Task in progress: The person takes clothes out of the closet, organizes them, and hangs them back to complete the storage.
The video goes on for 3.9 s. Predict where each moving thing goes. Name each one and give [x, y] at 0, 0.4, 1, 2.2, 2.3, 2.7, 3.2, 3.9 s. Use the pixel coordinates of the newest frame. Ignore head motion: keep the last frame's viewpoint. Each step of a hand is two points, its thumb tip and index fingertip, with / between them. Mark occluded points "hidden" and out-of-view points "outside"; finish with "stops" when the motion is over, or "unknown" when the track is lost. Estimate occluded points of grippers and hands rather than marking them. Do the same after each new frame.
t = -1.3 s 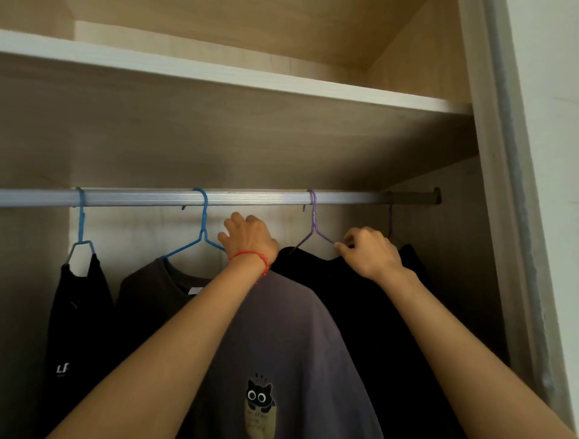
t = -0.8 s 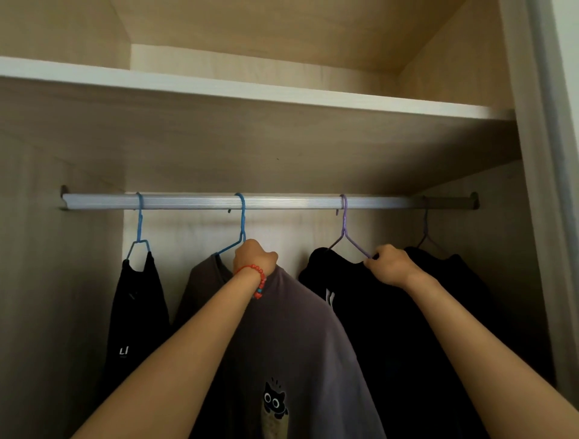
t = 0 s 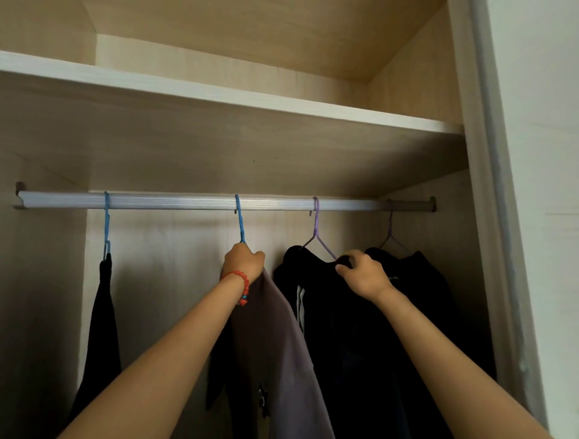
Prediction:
gray cat-print T-shirt on blue hanger: [267, 348] [273, 361] [257, 365] [285, 396] [285, 396] [285, 396] hidden hidden
white sliding closet door: [538, 217] [538, 217] outside hidden hidden hidden hidden hidden
left hand: [256, 253]/[249, 256] [255, 255]/[253, 262] [255, 259]/[250, 268] [210, 274]/[204, 240] [159, 265]/[161, 226] unknown
right hand: [337, 263]/[342, 256] [386, 248]/[384, 234] [505, 221]/[522, 183] [347, 239]/[392, 193] [306, 238]/[350, 191] [88, 240]/[150, 187] outside outside

